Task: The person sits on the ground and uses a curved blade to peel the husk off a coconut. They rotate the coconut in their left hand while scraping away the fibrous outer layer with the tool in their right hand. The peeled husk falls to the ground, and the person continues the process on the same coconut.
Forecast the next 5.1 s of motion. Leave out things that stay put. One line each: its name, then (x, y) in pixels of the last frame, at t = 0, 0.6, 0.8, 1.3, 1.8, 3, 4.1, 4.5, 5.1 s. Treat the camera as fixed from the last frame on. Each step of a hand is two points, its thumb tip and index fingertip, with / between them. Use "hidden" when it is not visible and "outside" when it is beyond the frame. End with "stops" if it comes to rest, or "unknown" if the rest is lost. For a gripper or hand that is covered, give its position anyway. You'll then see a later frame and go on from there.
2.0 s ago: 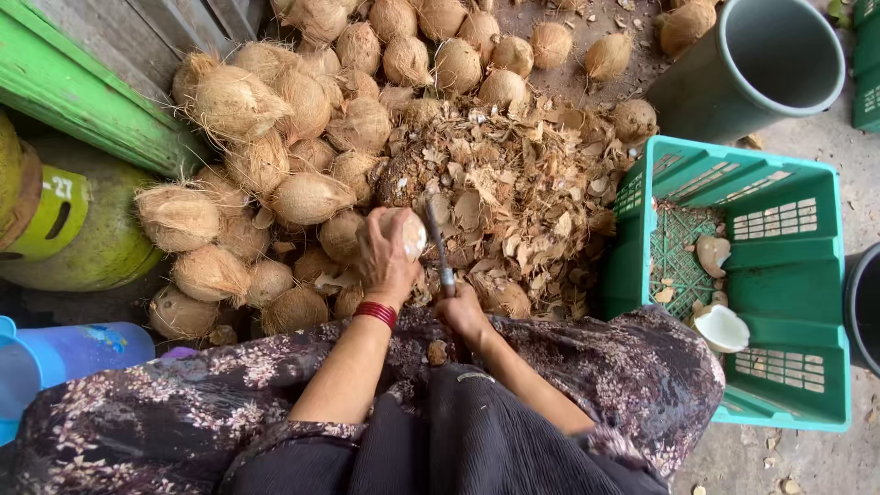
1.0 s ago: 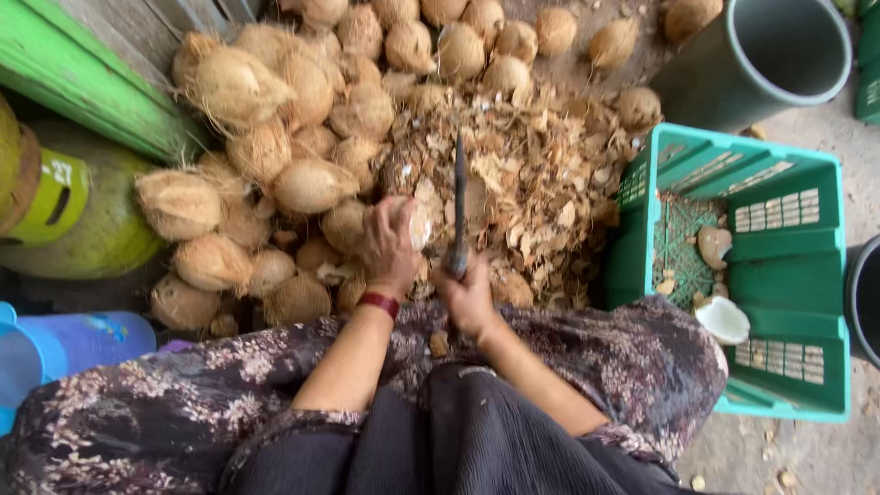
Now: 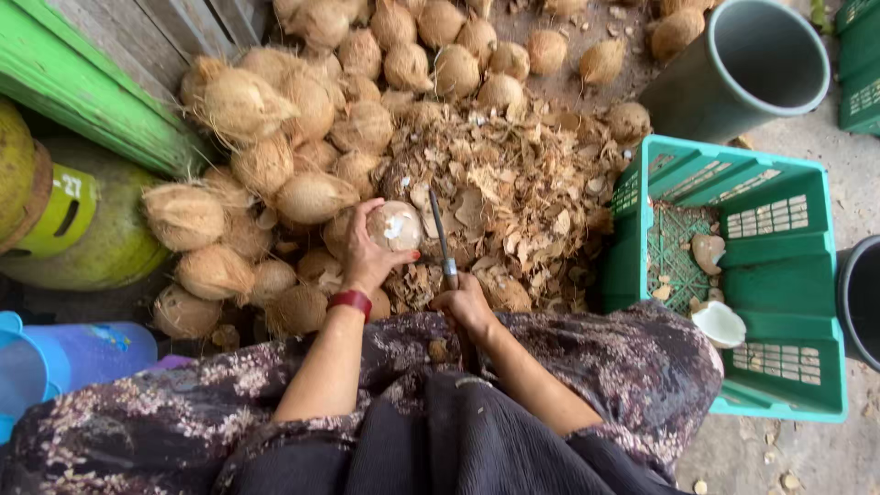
cleaver-like knife with wooden handle: (444, 247) (428, 246) (430, 242) (436, 244) (431, 247) (427, 239) stops
peeled coconut with white patch: (395, 228) (390, 229) (387, 229) (386, 225) (382, 240) (384, 222) (664, 234) stops
left hand: (416, 253)/(378, 201) (410, 260)/(380, 207) (408, 263)/(391, 203) (408, 255)/(379, 200) (401, 263)/(363, 210) (411, 256)/(379, 194) (277, 203)/(231, 180) (356, 224)/(297, 215) (363, 255)/(311, 216)
right hand: (436, 301)/(445, 294) (423, 298)/(425, 296) (430, 300)/(434, 292) (432, 296)/(437, 291) (443, 304)/(447, 297) (440, 300)/(439, 290) (454, 294)/(450, 288) (443, 287)/(442, 270) (452, 293)/(443, 285)

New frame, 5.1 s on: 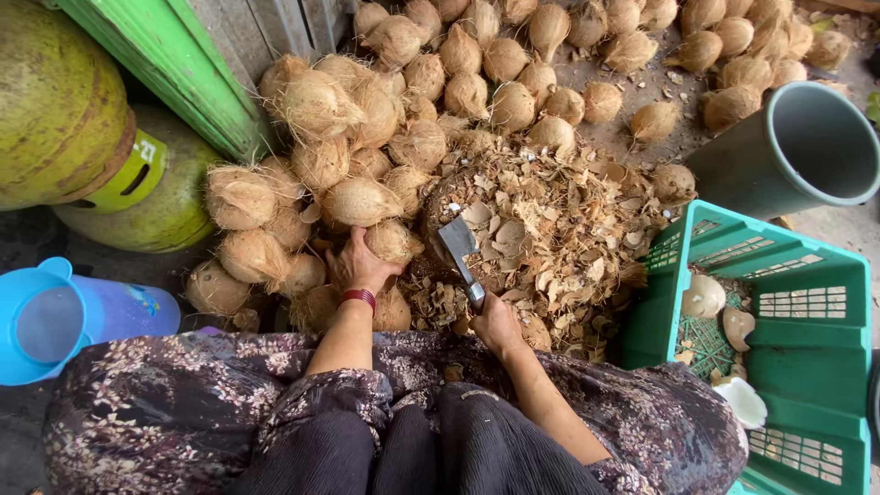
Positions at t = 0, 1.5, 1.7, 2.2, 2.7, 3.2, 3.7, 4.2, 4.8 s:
cleaver-like knife with wooden handle: (463, 264) (477, 279) (520, 247) (512, 240) (497, 273) (487, 267) (479, 266) (495, 252) (529, 248)
brown fibrous coconut: (389, 243) (436, 232) (429, 239) (428, 239) (438, 227) (445, 238) (441, 238) (440, 242) (449, 234)
left hand: (402, 268)/(358, 222) (429, 219)/(393, 223) (417, 223)/(388, 231) (420, 220)/(413, 230) (445, 261)/(418, 195) (460, 269)/(440, 212) (449, 260)/(448, 210) (449, 279)/(434, 208) (448, 280)/(445, 212)
right hand: (484, 319)/(475, 309) (457, 327)/(461, 322) (489, 307)/(495, 306) (481, 296)/(493, 302) (485, 322)/(487, 318) (471, 313)/(475, 306) (467, 322)/(473, 317) (479, 306)/(486, 303) (481, 315)/(494, 323)

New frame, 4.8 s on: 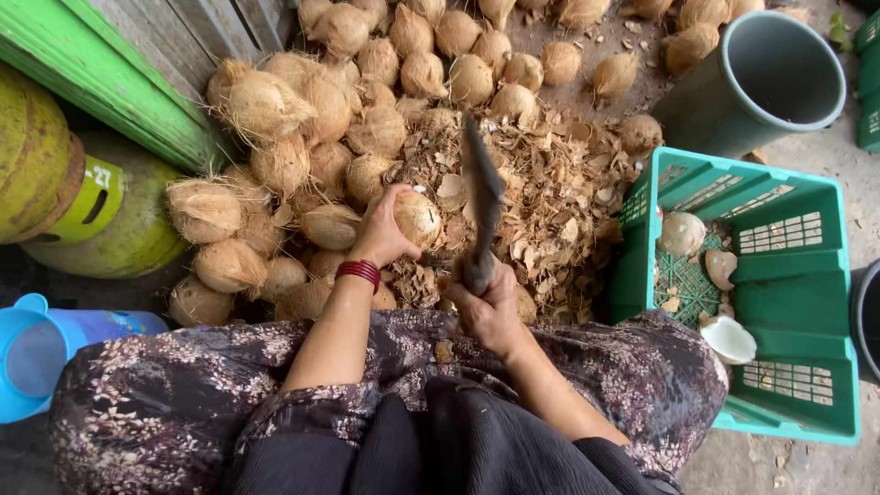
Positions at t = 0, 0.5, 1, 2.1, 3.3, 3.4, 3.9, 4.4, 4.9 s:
cleaver-like knife with wooden handle: (484, 220) (467, 234) (458, 233) (448, 248) (458, 231) (452, 239) (450, 230) (439, 252) (438, 246)
brown fibrous coconut: (413, 220) (410, 228) (414, 224) (399, 223) (404, 224) (405, 225) (398, 230) (396, 229) (405, 224)
left hand: (419, 265)/(407, 199) (423, 262)/(406, 192) (418, 256)/(410, 192) (413, 254)/(387, 199) (426, 251)/(390, 198) (426, 251)/(391, 199) (416, 261)/(388, 200) (402, 270)/(399, 202) (419, 261)/(402, 195)
right hand: (447, 291)/(459, 297) (456, 290)/(461, 285) (446, 293)/(458, 293) (445, 306)/(452, 300) (444, 288)/(451, 285) (437, 288)/(445, 285) (440, 282)/(449, 282) (443, 306)/(448, 299) (430, 300)/(436, 290)

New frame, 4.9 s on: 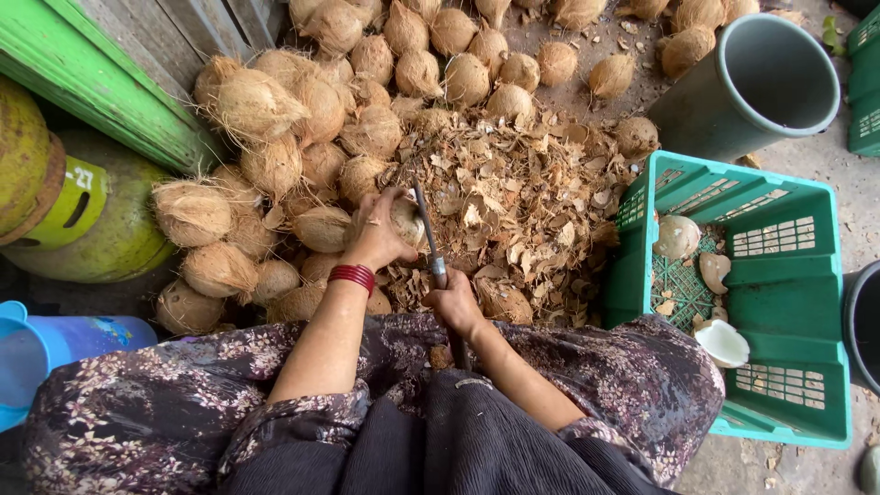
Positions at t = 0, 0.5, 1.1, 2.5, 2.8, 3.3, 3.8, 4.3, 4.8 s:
cleaver-like knife with wooden handle: (432, 243) (439, 243) (434, 243) (459, 227) (441, 251) (438, 249) (446, 246) (437, 240) (444, 245)

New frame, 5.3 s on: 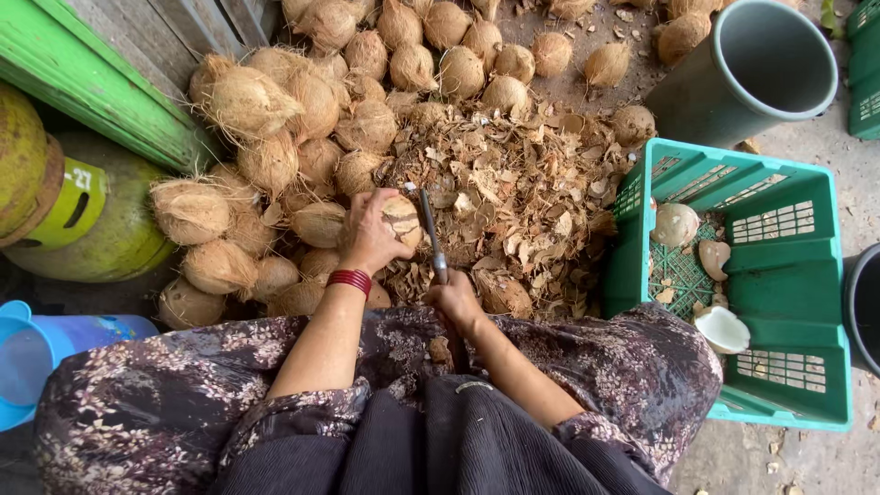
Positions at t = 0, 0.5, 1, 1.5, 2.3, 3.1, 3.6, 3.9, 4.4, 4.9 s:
cleaver-like knife with wooden handle: (433, 241) (445, 234) (458, 218) (457, 225) (438, 241) (439, 220) (450, 215) (445, 240) (448, 223) (465, 200)
brown fibrous coconut: (396, 223) (408, 219) (414, 221) (400, 228) (404, 218) (409, 221) (404, 214) (398, 219) stops
left hand: (407, 256)/(391, 199) (424, 248)/(406, 189) (428, 254)/(408, 186) (417, 251)/(397, 190) (426, 227)/(403, 183) (424, 250)/(412, 191) (423, 250)/(406, 187) (415, 251)/(402, 189) (413, 249)/(401, 186) (411, 245)/(390, 188)
right hand: (428, 297)/(433, 291) (437, 288)/(439, 279) (443, 285)/(451, 283) (447, 273)/(450, 272) (438, 286)/(440, 278) (441, 278)/(439, 273) (440, 277)/(445, 276) (441, 296)/(445, 291) (428, 277)/(436, 269) (446, 268)/(453, 269)

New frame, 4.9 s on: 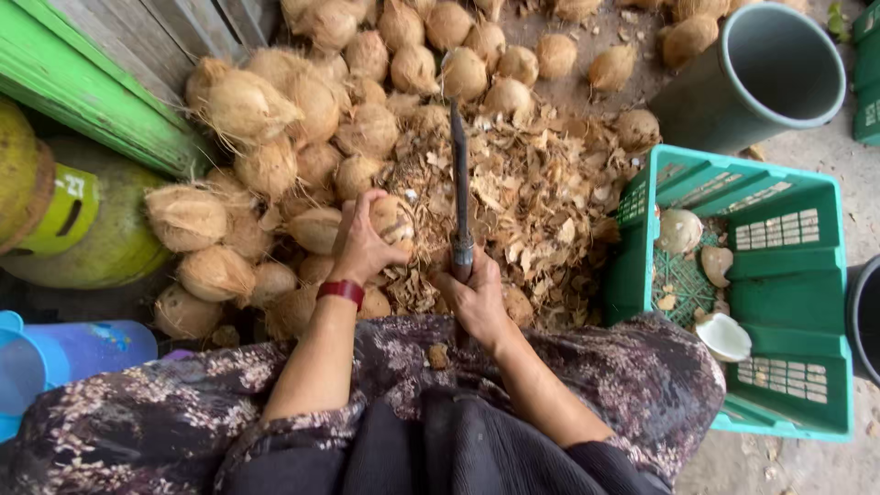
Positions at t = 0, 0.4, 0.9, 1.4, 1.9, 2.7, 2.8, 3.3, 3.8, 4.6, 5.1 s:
cleaver-like knife with wooden handle: (461, 209) (434, 244) (443, 242) (431, 246) (420, 245) (432, 250) (427, 241) (428, 241) (435, 246) (439, 258) (429, 253)
right hand: (442, 278)/(449, 280) (433, 300)/(433, 292) (439, 300)/(441, 295) (427, 301)/(431, 294) (429, 294)/(431, 289) (433, 299)/(433, 294) (431, 298)/(433, 291) (423, 294)/(430, 289) (428, 305)/(435, 300) (434, 311)/(433, 300) (434, 312)/(436, 305)

